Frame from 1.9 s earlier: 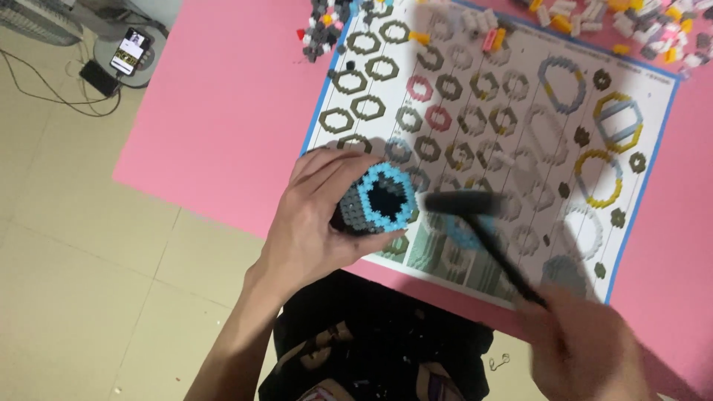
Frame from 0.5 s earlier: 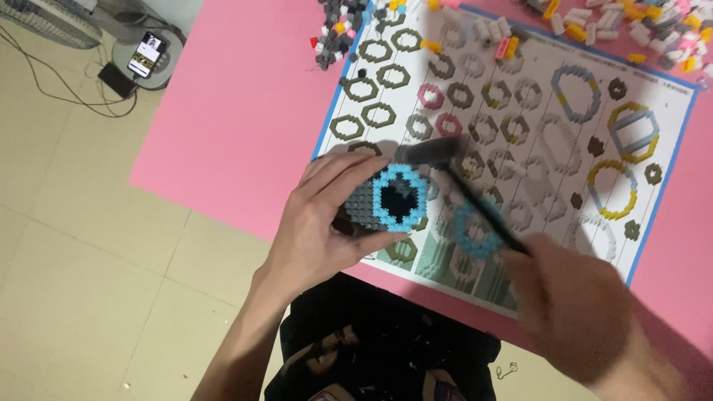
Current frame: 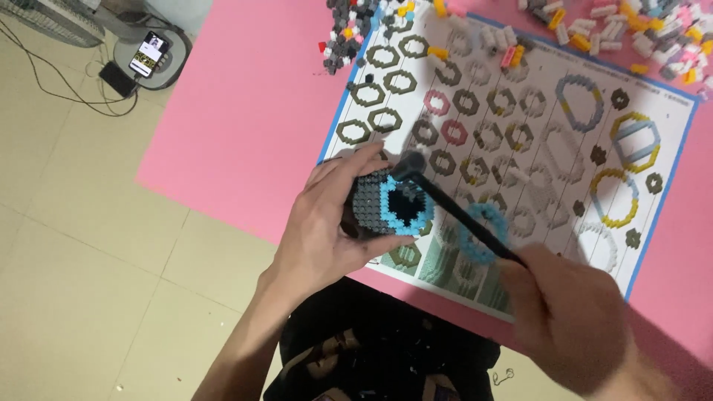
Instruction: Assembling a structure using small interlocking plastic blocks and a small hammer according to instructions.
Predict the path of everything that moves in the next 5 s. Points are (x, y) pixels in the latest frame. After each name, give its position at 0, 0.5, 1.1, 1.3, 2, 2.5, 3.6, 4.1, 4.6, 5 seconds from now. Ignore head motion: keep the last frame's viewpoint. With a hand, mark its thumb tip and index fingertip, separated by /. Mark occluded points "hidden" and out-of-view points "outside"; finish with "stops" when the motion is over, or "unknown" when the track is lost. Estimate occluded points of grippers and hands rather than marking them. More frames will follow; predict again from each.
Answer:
small black hammer: (457, 212) (444, 218) (443, 237) (444, 243) (470, 267) (558, 208) (548, 207) (531, 231) (546, 191) (453, 192)
gray block structure with blue rim: (391, 205) (390, 196) (391, 193) (392, 194) (395, 194) (396, 207) (363, 169) (372, 164) stops
left hand: (416, 245)/(380, 143) (415, 239)/(372, 134) (417, 238)/(374, 133) (417, 235)/(374, 134) (416, 235)/(373, 136) (417, 254)/(408, 156) (384, 213)/(368, 124) (394, 201)/(367, 119) (384, 204)/(367, 119) (383, 203)/(372, 118)
right hand: (499, 265)/(510, 276) (495, 281)/(507, 296) (499, 297)/(504, 306) (495, 300)/(503, 310) (507, 312)/(509, 327) (608, 278)/(583, 293) (592, 244)/(620, 219) (569, 266)/(577, 254) (590, 241)/(592, 215) (512, 249)/(519, 251)

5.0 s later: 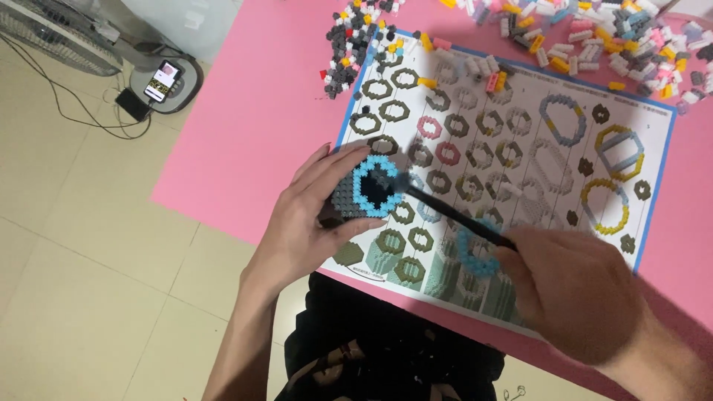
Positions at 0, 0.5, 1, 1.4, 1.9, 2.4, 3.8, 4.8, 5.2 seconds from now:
small black hammer: (448, 211) (481, 244) (452, 228) (637, 183) (526, 169) (480, 197) (536, 138) (648, 193) (657, 222)
gray block structure with blue rim: (368, 189) (365, 188) (362, 190) (379, 237) (403, 222) (357, 175) (403, 250) (420, 218) (420, 239)
left hand: (382, 226)/(367, 151) (382, 225)/(366, 149) (378, 225)/(365, 147) (350, 285)/(379, 168) (390, 272)/(395, 163) (373, 210)/(361, 137) (369, 310)/(402, 169) (346, 260)/(412, 155) (370, 259)/(410, 144)
right hand: (507, 263)/(515, 264) (499, 273)/(509, 283) (498, 270)/(512, 282) (577, 274)/(568, 292) (541, 231)/(519, 280) (498, 248)/(501, 270) (473, 266)/(481, 289) (373, 254)/(495, 219) (385, 265)/(482, 211)

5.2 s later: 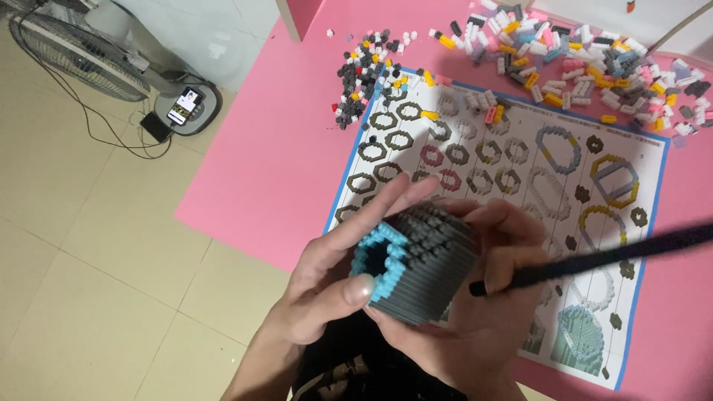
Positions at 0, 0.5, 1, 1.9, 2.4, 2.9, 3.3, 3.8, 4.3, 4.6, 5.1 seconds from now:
small black hammer: (624, 253) (620, 360) (630, 291) (622, 253) (613, 237) (610, 221) (551, 197) (498, 192) (600, 238) (601, 230) (605, 246)
gray block structure with blue rim: (414, 263) (414, 265) (392, 277) (414, 282) (428, 283) (442, 299) (407, 284) (427, 276) (400, 217) (461, 184) (484, 181)
left hand: (368, 280)/(406, 180) (408, 325)/(404, 215) (384, 327)/(372, 197) (408, 326)/(398, 241) (429, 333)/(405, 245) (459, 351)/(429, 260) (406, 333)/(399, 254) (416, 335)/(385, 224) (365, 213)/(367, 192) (450, 155)/(450, 160) (490, 213)/(502, 143)
right hand: (385, 286)/(473, 238) (447, 274)/(485, 295) (468, 296)/(507, 310) (434, 309)/(493, 284) (438, 327)/(494, 281) (487, 272)/(465, 260) (418, 319)/(448, 246) (457, 282)/(431, 221) (506, 258)/(502, 283) (624, 275)/(634, 268) outside

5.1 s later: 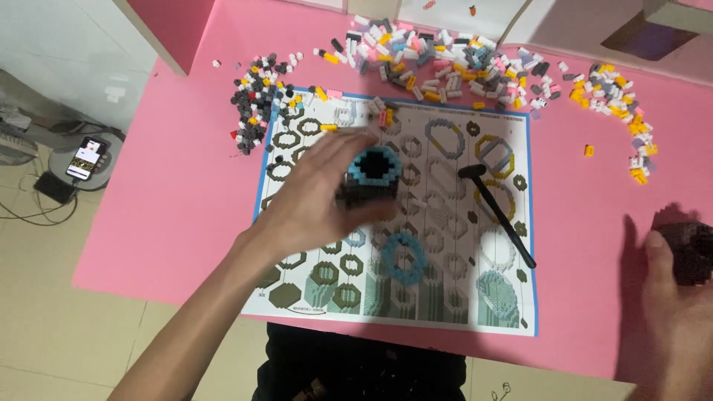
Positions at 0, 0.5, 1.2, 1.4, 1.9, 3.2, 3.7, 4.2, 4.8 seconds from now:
gray block structure with blue rim: (371, 178) (309, 231) (260, 245) (256, 233) (256, 233) (263, 255) (269, 251) stops
gray hollow block structure: (685, 252) (545, 246) (334, 237) (328, 237) (349, 255) (354, 278) stops
light blue block ring: (403, 257) (403, 257) (403, 257) (403, 257) (418, 259) (351, 259) (354, 261) (348, 261) (353, 263)
left hand: (390, 206)/(384, 141) (331, 271)/(311, 187) (305, 287)/(272, 209) (323, 304)/(263, 203) (368, 303)/(325, 193) (293, 301)/(238, 210) (304, 309)/(252, 211) (237, 286)/(206, 247) (310, 298)/(279, 268)

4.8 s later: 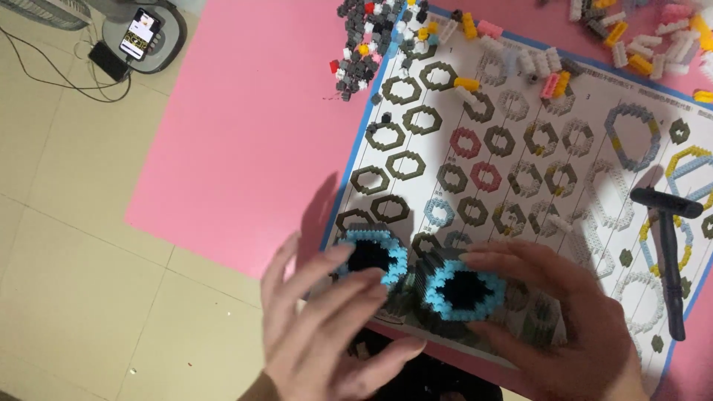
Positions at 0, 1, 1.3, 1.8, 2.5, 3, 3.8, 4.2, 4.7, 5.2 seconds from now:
small black hammer: (671, 261) (671, 261) (671, 261) (671, 261) (671, 261) (674, 257) (546, 296) (550, 305) (530, 297) (536, 308)
gray hollow block structure: (448, 290) (448, 290) (446, 289) (441, 284) (421, 278) (431, 284) (436, 281) (441, 278) (434, 281) (435, 273)
light blue block ring: (465, 291) (490, 310) (504, 321) (528, 339) (525, 326) (545, 348) (522, 358) (527, 356) (529, 365) (527, 348)
left hand: (420, 349)/(382, 292) (459, 300)/(444, 276) (508, 333)/(460, 269) (528, 335)/(447, 268) (481, 331)/(434, 257) (519, 340)/(465, 266) (503, 337)/(461, 271) (506, 341)/(467, 266) (507, 345)/(467, 273) (494, 348)/(474, 270)
right hand: (473, 327)/(513, 238) (473, 326)/(516, 237) (474, 333)/(531, 260) (490, 337)/(548, 276) (465, 347)/(547, 294) (668, 297)/(702, 290) (601, 355)/(587, 337) (597, 357)/(584, 338) (580, 351)/(566, 343) (597, 372)/(579, 359)

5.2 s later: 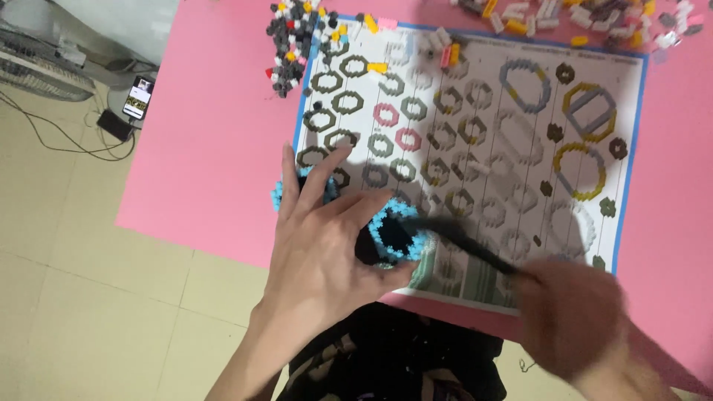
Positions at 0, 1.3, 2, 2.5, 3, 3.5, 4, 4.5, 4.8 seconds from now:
small black hammer: (474, 248) (504, 288) (473, 274) (530, 333) (470, 291) (522, 358) (469, 283) (508, 290) (475, 242)
left hand: (414, 266)/(391, 208) (414, 264)/(394, 206) (413, 264)/(391, 203) (414, 266)/(390, 202) (402, 268)/(390, 199) (400, 270)/(393, 197) (426, 263)/(373, 160) (421, 265)/(360, 147) (423, 282)/(372, 153)
right hand: (529, 290)/(522, 289) (554, 321)/(548, 324) (568, 366)/(552, 336) (564, 375)/(557, 345) (548, 360)/(534, 335) (514, 314)/(516, 328) (528, 312)/(525, 319) (553, 283)/(539, 286) (531, 269)/(532, 277)

